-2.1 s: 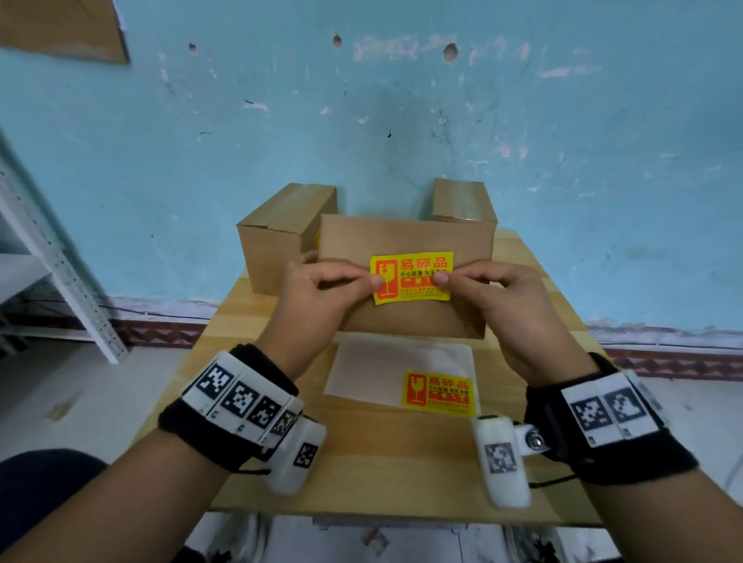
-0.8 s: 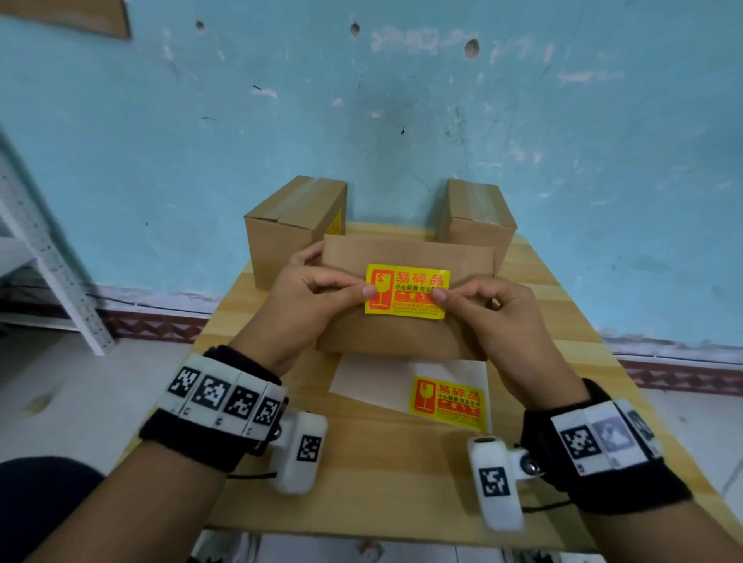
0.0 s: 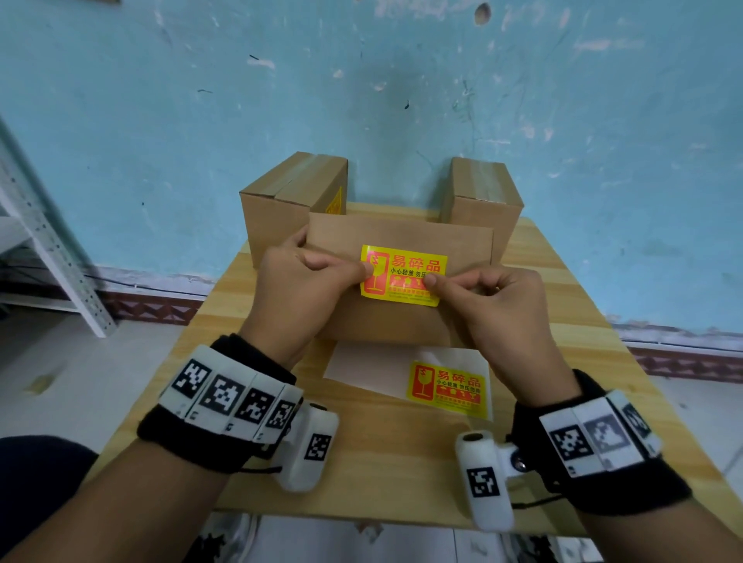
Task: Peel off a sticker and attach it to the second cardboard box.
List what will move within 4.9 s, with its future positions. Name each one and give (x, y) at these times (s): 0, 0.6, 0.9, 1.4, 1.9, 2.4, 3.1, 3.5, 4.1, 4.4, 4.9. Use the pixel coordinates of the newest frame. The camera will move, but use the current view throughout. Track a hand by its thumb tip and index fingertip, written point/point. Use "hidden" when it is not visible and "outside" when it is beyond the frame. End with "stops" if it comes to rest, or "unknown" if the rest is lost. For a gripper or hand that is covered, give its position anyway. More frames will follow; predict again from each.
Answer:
brown cardboard box: (398, 280) (396, 282) (395, 282) (396, 280) (392, 276) (405, 286) (389, 291) (392, 286) (412, 230) (434, 182) (462, 198)
yellow fragile sticker: (403, 276) (402, 281) (398, 279) (398, 275) (396, 277) (413, 293) (394, 298) (395, 296) (400, 277) (407, 236) (420, 239)
left hand: (369, 264)/(362, 262) (370, 272)/(353, 286) (368, 303)/(341, 305) (365, 296)/(328, 284) (355, 303)/(316, 277) (397, 265)/(314, 207) (361, 320)/(346, 223) (359, 320)/(341, 227) (364, 290)/(342, 198) (374, 248)/(336, 182) (411, 251)/(371, 224)
right hand: (431, 276)/(439, 291) (435, 279)/(475, 315) (437, 283)/(482, 313) (416, 299)/(470, 313) (431, 295)/(476, 314) (426, 269)/(498, 315) (438, 281)/(498, 320) (430, 292)/(473, 320) (437, 295)/(479, 300) (455, 290)/(462, 270) (487, 286)/(486, 274)

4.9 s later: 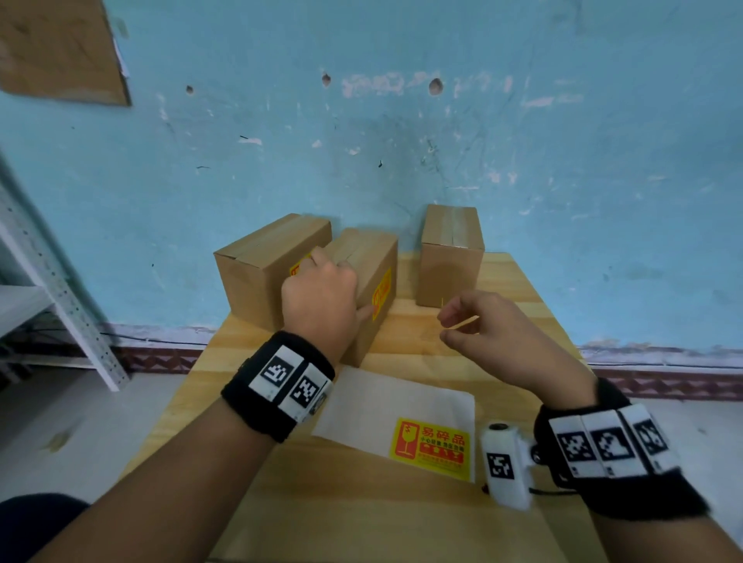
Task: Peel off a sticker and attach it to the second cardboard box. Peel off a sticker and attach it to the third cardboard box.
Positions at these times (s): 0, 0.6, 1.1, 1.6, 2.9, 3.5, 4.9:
brown cardboard box: (362, 284) (360, 267) (354, 265) (372, 239) stops
brown cardboard box: (449, 254) (449, 254) (439, 253) (443, 277) (423, 313) (408, 300) (358, 296)
brown cardboard box: (269, 267) (269, 267) (293, 241) (320, 245) (308, 259) stops
yellow fragile sticker: (431, 448) (431, 448) (431, 448) (431, 448) (431, 448) (418, 395) (382, 346)
white sticker backing sheet: (396, 421) (396, 421) (396, 421) (396, 421) (396, 421) (412, 368) (436, 316)
left hand: (373, 304)/(337, 283) (340, 287)/(357, 222) (325, 302)/(336, 241) (362, 298)/(364, 216) (368, 329)/(379, 277) (337, 300)/(335, 283) (377, 363)/(379, 340)
right hand: (440, 333)/(439, 322) (456, 306)/(455, 294) (448, 268)/(433, 246) (471, 290)/(441, 261) (454, 420)/(450, 379) (440, 370)/(432, 355) (391, 336)/(374, 357)

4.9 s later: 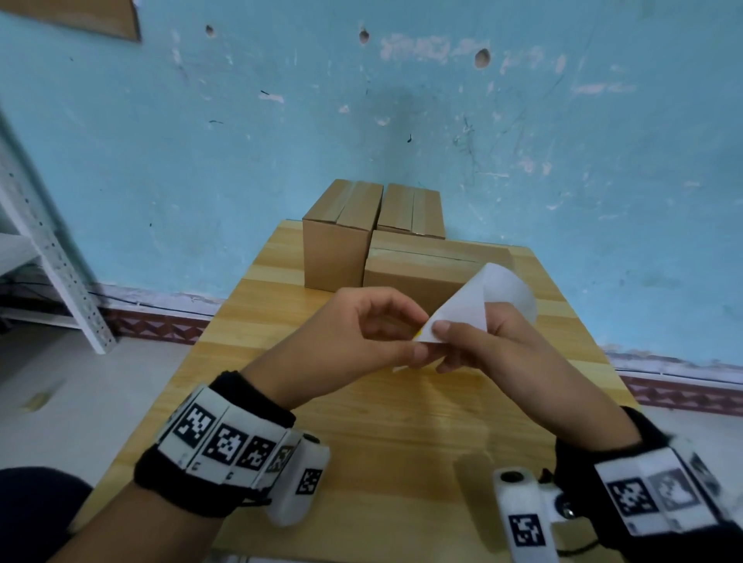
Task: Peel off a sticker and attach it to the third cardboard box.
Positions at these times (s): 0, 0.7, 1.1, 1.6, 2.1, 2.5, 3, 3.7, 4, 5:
yellow fragile sticker: (423, 333) hidden hidden (423, 320) (380, 312) (372, 318) (366, 314) (390, 318) (405, 325) (421, 300)
white sticker backing sheet: (476, 306) (475, 308) (480, 301) (468, 313) (452, 321) (448, 334) (428, 400) (407, 392) stops
left hand: (425, 353)/(426, 327) (412, 335)/(420, 333) (417, 343)/(424, 329) (403, 327)/(409, 326) (350, 288)/(356, 293) (347, 289)/(352, 295) (339, 283)/(344, 291) (368, 287)/(375, 298) (390, 296)/(393, 306) (426, 305)/(426, 328)
right hand: (439, 324)/(417, 345) (431, 337)/(413, 348) (434, 337)/(420, 338) (440, 350)/(433, 340) (473, 355)/(481, 362) (469, 372)/(459, 370) (470, 401)/(454, 399) (473, 379)/(475, 349) (464, 348)/(464, 348) (450, 330)/(445, 319)

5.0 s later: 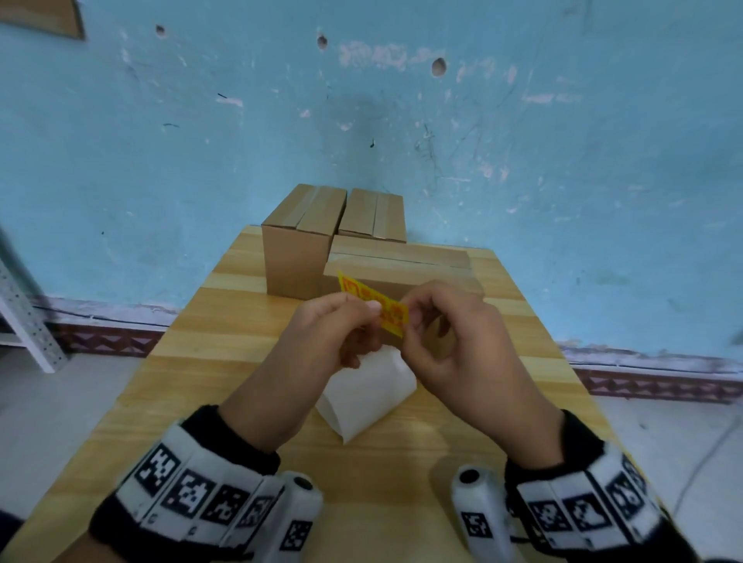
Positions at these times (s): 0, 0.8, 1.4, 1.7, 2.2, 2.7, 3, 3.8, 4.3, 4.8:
brown cardboard box: (404, 279) (404, 279) (404, 279) (406, 298) (405, 272) (392, 298) (388, 304) (386, 294) (384, 289) (389, 279)
yellow fragile sticker: (375, 304) (396, 322) (394, 321) (402, 324) (399, 286) (394, 301) (389, 304) (389, 296) (383, 288) (389, 278)
left hand: (380, 309)/(380, 332) (359, 318)/(362, 321) (360, 317)/(361, 326) (374, 324)/(370, 319) (357, 285)/(360, 282) (350, 299)/(358, 298) (347, 301)/(352, 300) (351, 293)/(350, 297) (344, 286)/(304, 330) (349, 302)/(305, 326)
right hand: (405, 333)/(398, 322) (427, 329)/(424, 329) (423, 326)/(427, 330) (425, 316)/(438, 322) (425, 290)/(433, 301) (426, 300)/(436, 306) (421, 301)/(422, 306) (422, 292)/(427, 302) (429, 285)/(438, 313) (405, 300)/(441, 319)

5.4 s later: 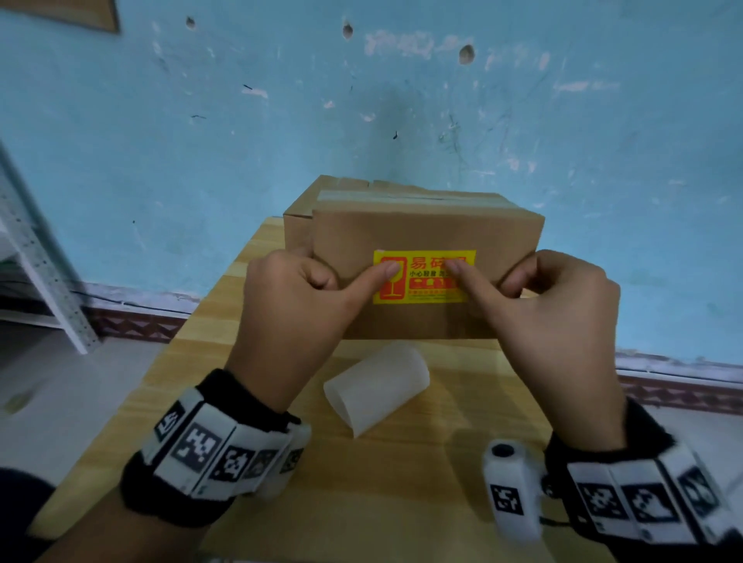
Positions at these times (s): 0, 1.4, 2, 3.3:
brown cardboard box: (425, 267) (390, 282) (461, 277) (501, 287)
yellow fragile sticker: (424, 276) (389, 281) (495, 281) hidden
left hand: (390, 268)/(324, 327) (364, 264)/(304, 320) (386, 280)/(365, 328) (507, 375)/(496, 415)
right hand: (463, 254)/(504, 302) (444, 307)/(513, 317) (455, 295)/(524, 272) (504, 310)/(519, 260)

